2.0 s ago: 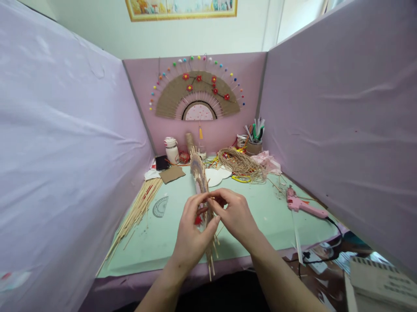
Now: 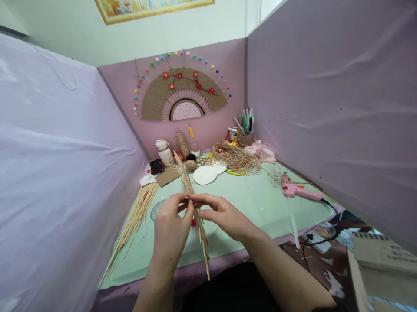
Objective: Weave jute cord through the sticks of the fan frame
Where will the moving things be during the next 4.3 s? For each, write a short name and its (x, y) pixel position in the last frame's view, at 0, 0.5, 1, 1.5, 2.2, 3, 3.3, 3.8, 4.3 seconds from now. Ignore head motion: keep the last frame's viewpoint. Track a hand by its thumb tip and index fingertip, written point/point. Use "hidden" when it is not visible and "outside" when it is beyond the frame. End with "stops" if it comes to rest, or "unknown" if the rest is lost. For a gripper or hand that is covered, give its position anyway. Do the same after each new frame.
jute-woven stick fan frame: (194, 206) (194, 203) (188, 203) (185, 206) (185, 211) stops
pink hot glue gun: (295, 190) (295, 190) (295, 190) (292, 190) (224, 205) (215, 212) stops
left hand: (192, 201)/(192, 197) (189, 201)/(189, 199) (181, 201)/(181, 199) (175, 205)/(179, 202) (171, 206)/(176, 203) stops
right hand: (198, 214)/(186, 196) (217, 206)/(207, 200) (299, 188)/(300, 183) (295, 191)/(294, 185) (228, 211)/(216, 214) (218, 218)/(211, 229) stops

